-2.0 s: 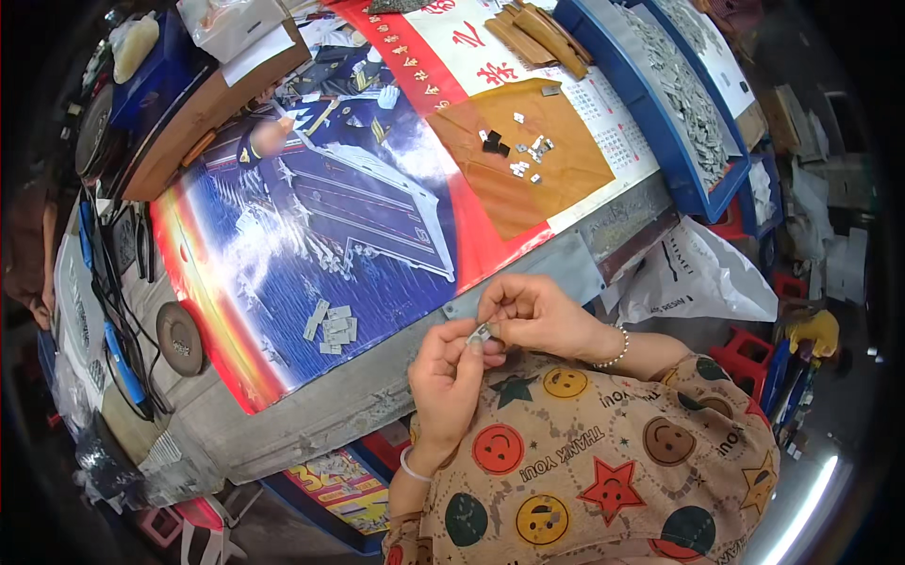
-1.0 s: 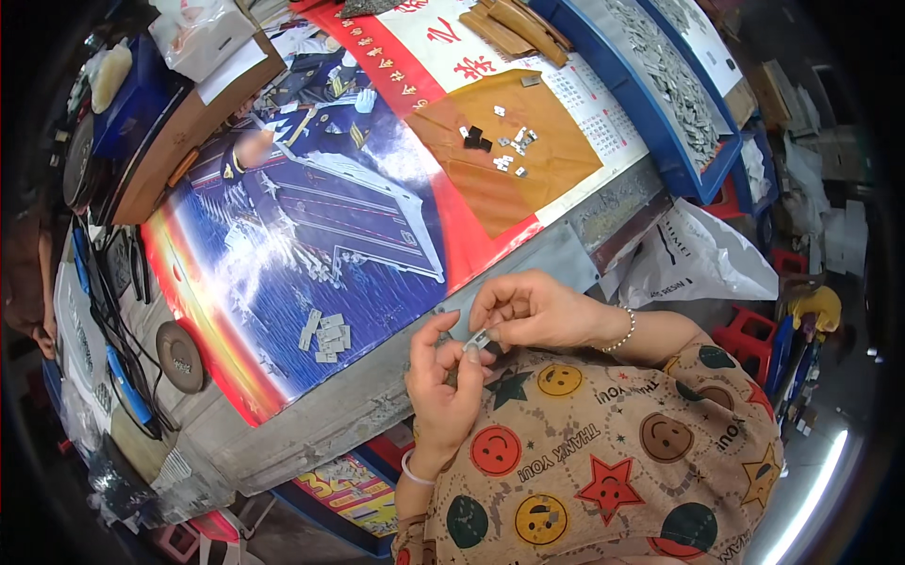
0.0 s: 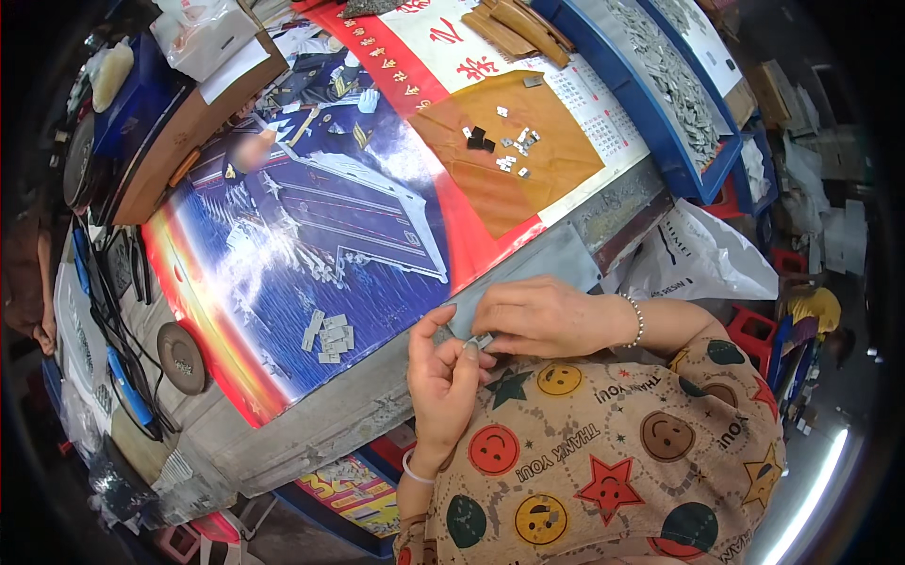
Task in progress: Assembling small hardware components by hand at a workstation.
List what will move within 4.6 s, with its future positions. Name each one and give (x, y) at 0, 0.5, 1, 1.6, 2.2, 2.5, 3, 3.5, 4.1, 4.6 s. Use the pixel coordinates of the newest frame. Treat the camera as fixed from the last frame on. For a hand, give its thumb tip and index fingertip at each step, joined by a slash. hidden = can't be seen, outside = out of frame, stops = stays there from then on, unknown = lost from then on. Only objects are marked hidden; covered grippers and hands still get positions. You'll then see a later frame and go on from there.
small grey metal plate: (481, 342) (336, 108) hidden hidden hidden hidden hidden hidden hidden hidden
orange utility knife: (184, 167) (184, 167) (184, 167) (184, 167) (184, 167) (184, 167) (184, 167) (176, 184) (396, 91) (597, 82)
left hand: (469, 345)/(448, 311) (409, 366)/(382, 352) (407, 368)/(383, 357) (409, 368)/(384, 358) (409, 369)/(388, 358) (406, 366)/(388, 355) (408, 359)/(395, 349) (407, 358)/(400, 347) (386, 359)/(377, 345) (394, 356)/(389, 345)
right hand: (497, 349)/(487, 330) (348, 114)/(346, 102) (310, 99)/(312, 86) (306, 93)/(311, 78) (301, 86)/(307, 71) (301, 88)/(302, 76) unknown

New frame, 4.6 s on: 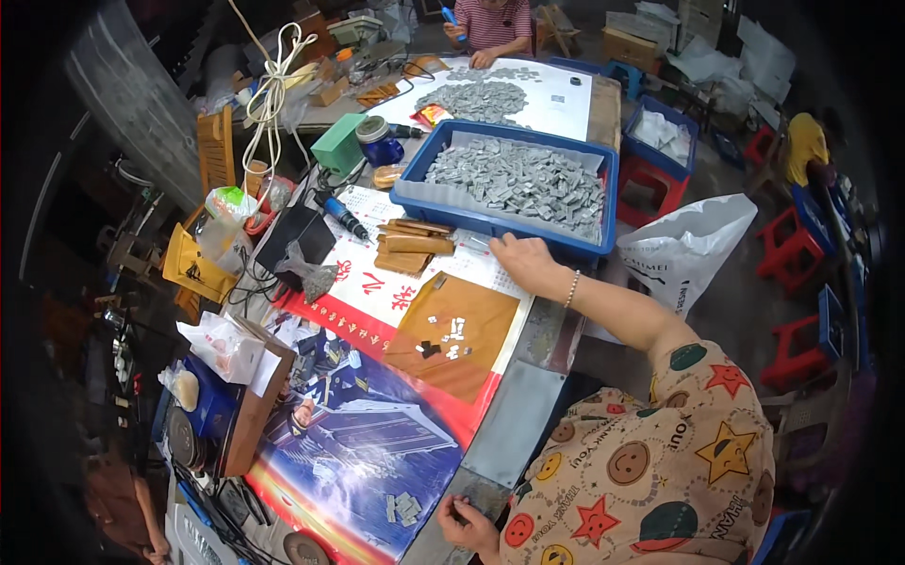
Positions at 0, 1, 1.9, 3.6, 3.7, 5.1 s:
orange utility knife: (477, 243) (498, 247) stops
small grey metal plate: (389, 514) (389, 514) (395, 509) (459, 486) (460, 486) (483, 483)
left hand: (456, 503)/(450, 498) (425, 541)/(416, 538) (397, 515)/(391, 515) (469, 490)/(462, 482) (468, 489)/(463, 482) (480, 489)/(481, 482)
right hand: (509, 259)/(502, 250) (495, 394)/(483, 389) (508, 470)/(495, 469) (472, 480)/(467, 477) (473, 480)/(467, 477) (461, 344)/(458, 340)

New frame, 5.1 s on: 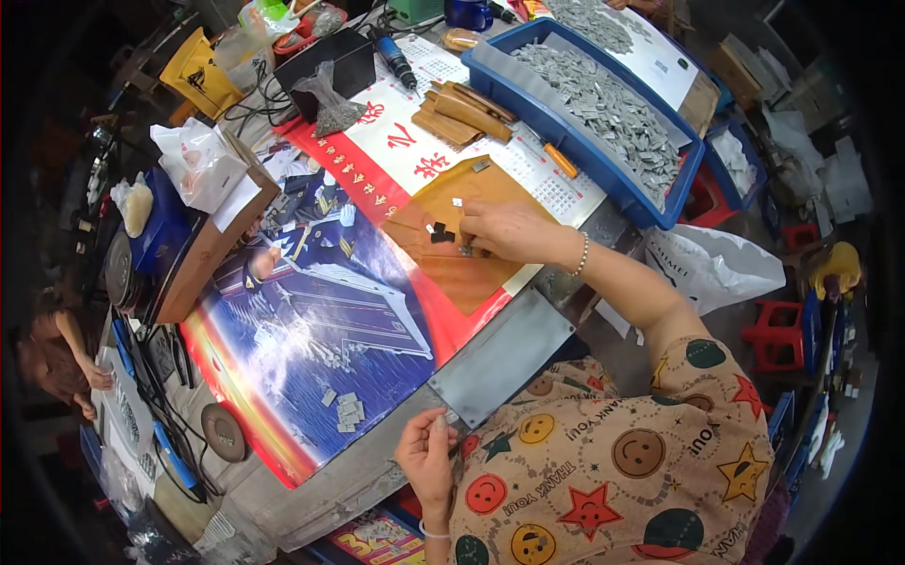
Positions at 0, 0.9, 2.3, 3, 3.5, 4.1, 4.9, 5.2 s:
small grey metal plate: (450, 417) (464, 419) (452, 402) (441, 410) (443, 407) (446, 415) (441, 403) (435, 401)
tiny metal insert: hidden (460, 239) (434, 390) (421, 394) (425, 391) (431, 391) (441, 392) (439, 395)
left hand: (439, 419)/(442, 410) (449, 415)/(454, 409) (444, 403)/(438, 395) (423, 401)/(428, 397) (428, 400)/(429, 393) (428, 404)/(432, 402) (432, 405)/(431, 396) (428, 411)/(420, 395)
right hand: (477, 243)/(475, 238) (478, 244)/(469, 237) (449, 391)/(439, 390) (438, 398)/(423, 392) (444, 391)/(431, 387) (445, 381)/(434, 387) (448, 394)/(449, 391) (453, 396)/(452, 390)

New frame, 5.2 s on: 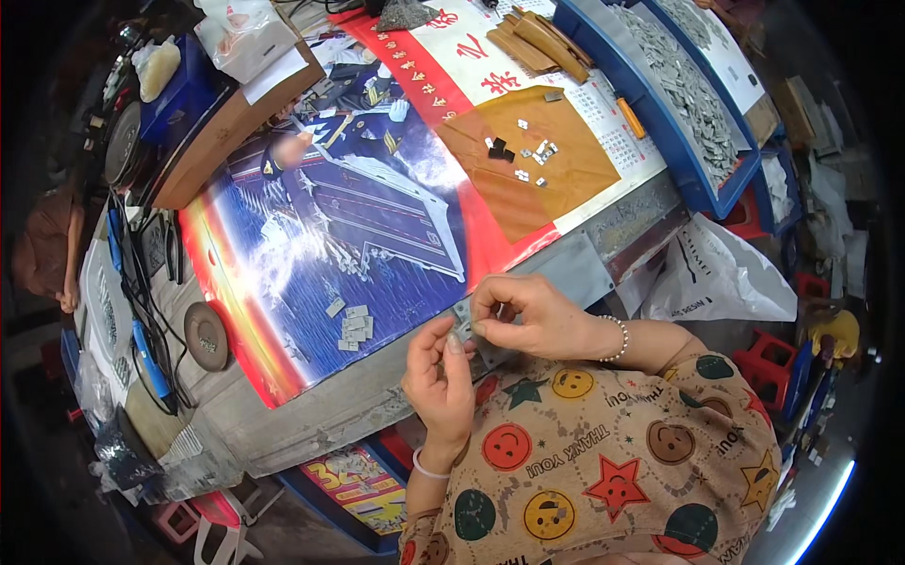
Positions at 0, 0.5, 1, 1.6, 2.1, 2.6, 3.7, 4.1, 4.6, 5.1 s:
left hand: (451, 341)/(445, 321) (454, 337)/(456, 321) (460, 348)/(455, 327) (435, 335)/(438, 317) (448, 336)/(444, 314) (452, 339)/(445, 313) (460, 341)/(456, 326) (466, 341)/(463, 327) (467, 341)/(459, 325) (466, 339)/(445, 312)

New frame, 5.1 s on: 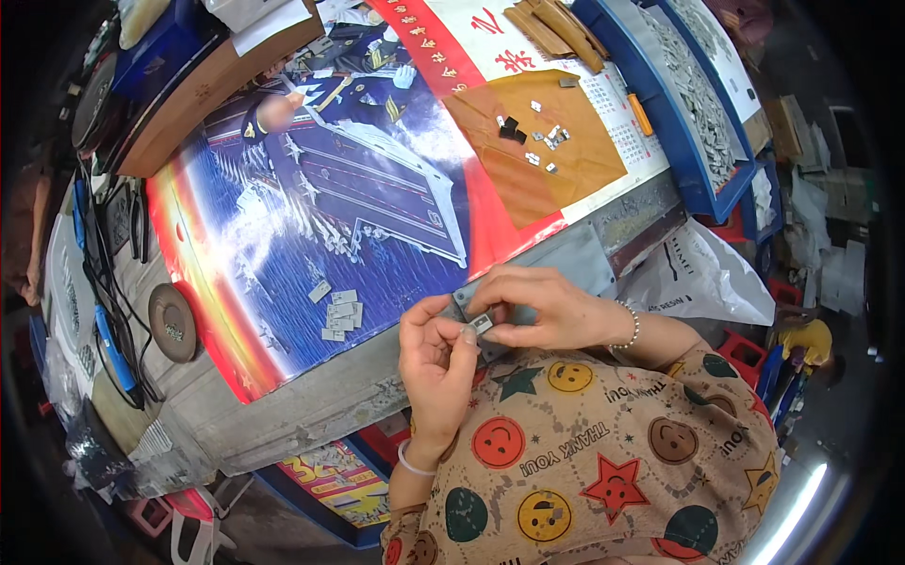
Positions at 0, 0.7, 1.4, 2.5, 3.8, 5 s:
small grey metal plate: (479, 325) (483, 331) (481, 334) (481, 333) (336, 69) hidden
left hand: (469, 330)/(446, 300) (472, 337)/(448, 304) (471, 336)/(450, 304) (468, 336)/(447, 301) (390, 345)/(363, 335) (389, 348)/(363, 336)
right hand: (496, 335)/(480, 313) (495, 332)/(481, 322) (495, 335)/(483, 323) (497, 342)/(481, 322) (347, 74)/(349, 58) (320, 73)/(348, 36)

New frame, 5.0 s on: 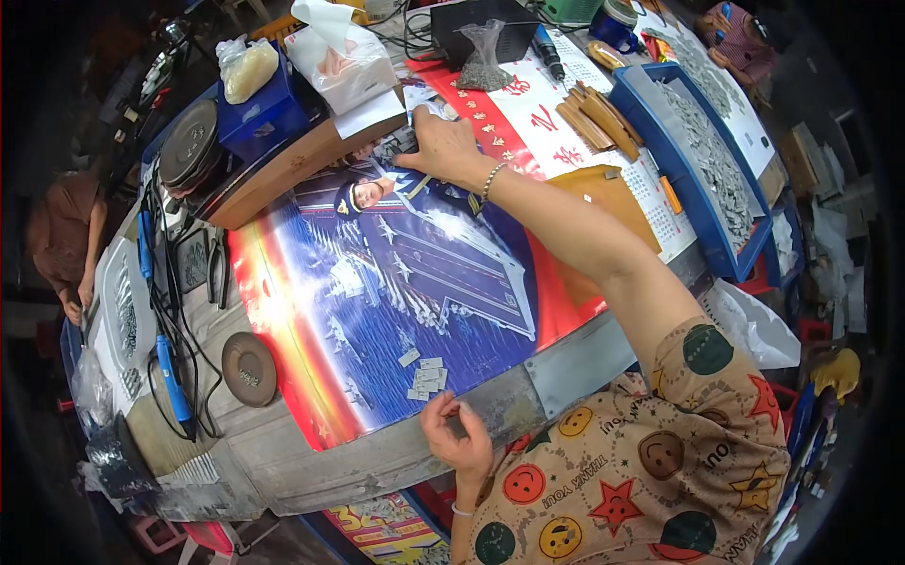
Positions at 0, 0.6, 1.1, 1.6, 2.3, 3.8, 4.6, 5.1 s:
small grey metal plate: (409, 357) (409, 357) (409, 357) (404, 352) (576, 423) hidden (599, 449) (576, 393)
left hand: (462, 407)/(441, 396) (463, 405)/(436, 393) (427, 415)/(413, 402) (401, 358)/(391, 349) (545, 424)/(536, 392) (688, 515)/outside (562, 455)/(557, 431) (556, 395)/(559, 379)
right hand: (402, 159)/(425, 126) (414, 177)/(419, 148) outside outside (580, 423)/(566, 415) (618, 269)/(614, 257) (588, 248)/(587, 242) (596, 241)/(594, 235)

